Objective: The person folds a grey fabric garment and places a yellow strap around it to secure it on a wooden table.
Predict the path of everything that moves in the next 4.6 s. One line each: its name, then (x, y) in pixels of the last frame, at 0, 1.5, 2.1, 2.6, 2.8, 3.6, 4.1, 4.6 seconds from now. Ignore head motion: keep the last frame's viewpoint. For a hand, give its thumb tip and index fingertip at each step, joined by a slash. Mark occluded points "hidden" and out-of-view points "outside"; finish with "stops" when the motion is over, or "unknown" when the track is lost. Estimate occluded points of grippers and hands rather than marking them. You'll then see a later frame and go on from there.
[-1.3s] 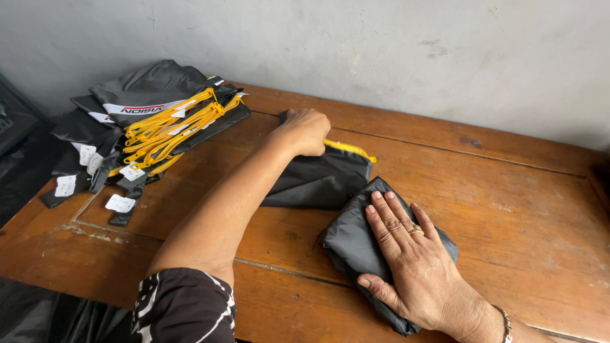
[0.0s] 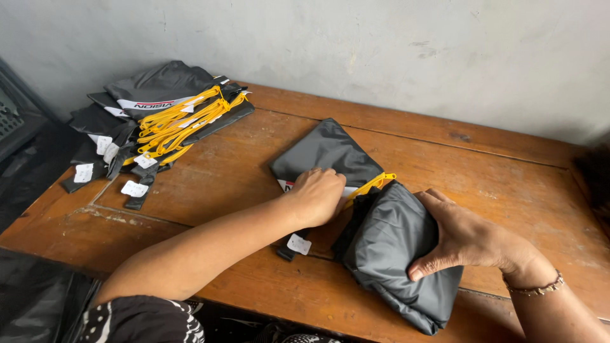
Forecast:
folded grey fabric garment: (400, 252) (409, 223) (400, 203) (405, 230) (410, 230) (411, 245) (404, 234) (445, 219)
left hand: (342, 197)/(334, 192) (396, 245)/(408, 239) (383, 235)/(384, 200) (395, 258)/(384, 228) (390, 264)/(388, 222) (399, 240)/(384, 201) (382, 194)/(369, 171) (342, 196)/(325, 187)
right hand: (411, 278)/(403, 214) (404, 249)/(412, 193) (409, 226)/(417, 192) (394, 271)/(412, 235) (403, 268)/(417, 234) (420, 263)/(438, 224) (431, 213)/(435, 184) (466, 186)/(459, 171)

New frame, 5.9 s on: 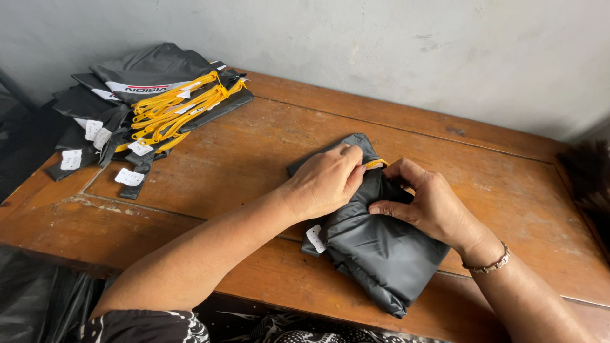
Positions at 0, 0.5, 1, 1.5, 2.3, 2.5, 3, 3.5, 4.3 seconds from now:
grey VISION pouch with yellow zipper: (335, 157) (334, 157) (349, 161) (345, 160) (330, 168) (323, 167) (316, 166) (314, 168) (339, 147)
folded grey fabric garment: (386, 240) (388, 246) (386, 244) (386, 241) (368, 251) (378, 248) (381, 238) (385, 235) (406, 231)
left hand: (360, 168)/(353, 169) (364, 196)/(358, 193) (343, 186)/(328, 184) (325, 215)/(324, 204) (317, 220)/(318, 212) (309, 219)/(309, 215) (313, 221)/(311, 215) (330, 233)/(325, 230) (370, 221)/(352, 207)
right hand: (371, 212)/(385, 177) (375, 205)/(386, 165) (379, 201)/(393, 177) (379, 196)/(391, 178) (327, 275)/(361, 206) (338, 268)/(353, 212) (350, 253)/(343, 209) (351, 248)/(342, 215) (402, 218)/(405, 182)

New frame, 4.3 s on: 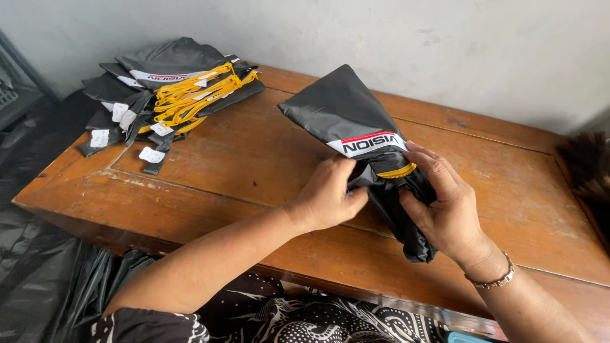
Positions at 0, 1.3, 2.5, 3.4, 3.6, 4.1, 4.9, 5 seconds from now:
grey VISION pouch with yellow zipper: (345, 121) (341, 111) (326, 128) (411, 111) (414, 121) (409, 128) (393, 106) (391, 107)
folded grey fabric garment: (405, 200) (381, 193) (385, 182) (384, 204) (400, 213) (377, 213) (386, 193) (387, 191)
left hand: (372, 193)/(356, 180) (360, 179)/(351, 169) (379, 167)/(337, 162) (375, 214)/(375, 171) (382, 206)/(378, 183) (364, 230)/(365, 168) (380, 174)/(363, 156) (377, 171)/(363, 155)
right hand: (402, 189)/(405, 154) (367, 193)/(394, 150) (340, 195)/(359, 158) (415, 202)/(410, 172) (418, 208)/(423, 168) (404, 216)/(406, 169) (411, 181)/(427, 164) (416, 184)/(447, 148)

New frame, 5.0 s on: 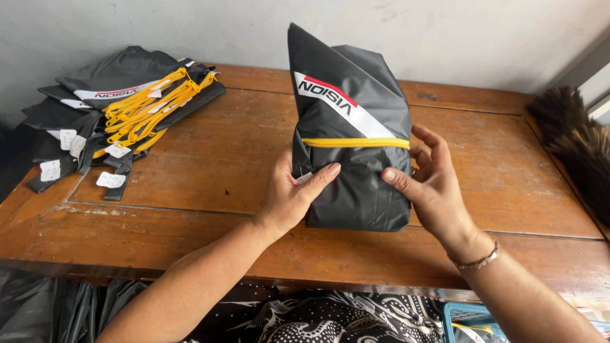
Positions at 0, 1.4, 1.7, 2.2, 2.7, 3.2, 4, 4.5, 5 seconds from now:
grey VISION pouch with yellow zipper: (349, 95) (350, 131) (344, 135) (341, 137) (337, 132) (343, 141) (297, 157) (270, 164) (268, 170)
folded grey fabric garment: (357, 183) (356, 192) (351, 198) (345, 203) (340, 197) (354, 197) (338, 204) (309, 217) (307, 228)
left hand: (343, 165)/(328, 150) (332, 161)/(319, 146) (321, 186)/(315, 175) (318, 186)/(315, 181) (309, 186)/(299, 195) (328, 212)/(317, 220) (342, 233)/(338, 161) (323, 248)/(303, 192) (321, 251)/(305, 198)
right hand: (386, 172)/(414, 129) (381, 180)/(361, 161) (361, 224)/(354, 170) (348, 230)/(358, 185) (342, 228)/(336, 166) (348, 203)/(364, 176) (373, 211)/(356, 161) (328, 193)/(325, 193) (333, 208)/(341, 210)

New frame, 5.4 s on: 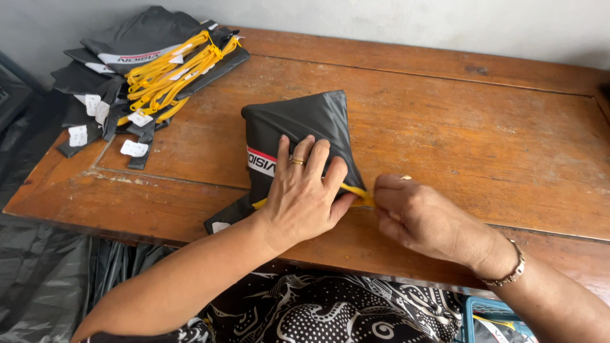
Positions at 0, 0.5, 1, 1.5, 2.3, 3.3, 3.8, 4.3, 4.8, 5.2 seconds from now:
grey VISION pouch with yellow zipper: (302, 148) (344, 156) (327, 150) (329, 149) (388, 171) (406, 151) (412, 172) (426, 178) (428, 181) (423, 194)
folded grey fabric garment: hidden hidden hidden hidden (426, 179) (413, 145) (419, 150) (448, 157) (458, 158) (452, 151)
left hand: (354, 194)/(337, 164) (317, 203)/(318, 207) (322, 225)/(320, 223) (301, 206)/(299, 206) (435, 110)/(459, 99) (403, 191)/(376, 126) (409, 214)/(375, 150) (396, 217)/(398, 172) (398, 225)/(378, 190) (391, 219)/(379, 212)
right hand: (376, 220)/(373, 213) (358, 247)/(331, 161) (351, 205)/(315, 177) (369, 195)/(349, 163) (397, 200)/(437, 111) (382, 200)/(374, 147) (385, 202)/(385, 180) (384, 214)/(390, 180) (402, 196)/(398, 197) (398, 196)/(396, 201)

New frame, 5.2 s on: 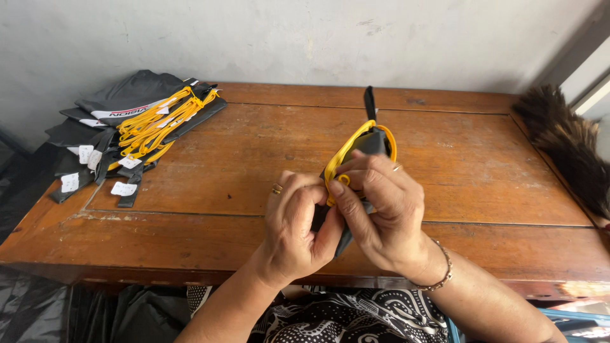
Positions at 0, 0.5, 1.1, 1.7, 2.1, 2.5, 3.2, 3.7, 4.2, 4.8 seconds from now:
grey VISION pouch with yellow zipper: (355, 181) (358, 181) (359, 179) (369, 171) (353, 169) (346, 170) (344, 170) (360, 206) (349, 222) (367, 248)
folded grey fabric garment: (368, 148) (371, 149) (388, 160) (384, 147) (366, 149) (358, 151) (355, 147) hidden hidden hidden
left hand: (335, 203)/(328, 201) (342, 200)/(333, 196) (356, 220)/(356, 211) (374, 204)/(358, 180) (359, 191)/(345, 168) (351, 198)/(331, 172) (335, 201)/(333, 199) (336, 202)/(326, 206) (375, 216)/(339, 194) (348, 188)/(314, 173)
right hand: (337, 183)/(337, 189) (340, 183)/(347, 193) (368, 194)/(372, 202) (392, 164)/(388, 169) (356, 185)/(358, 191) (363, 171)/(370, 176) (350, 173)/(361, 181) (369, 165)/(379, 176) (352, 163)/(362, 174) (333, 154)/(347, 171)

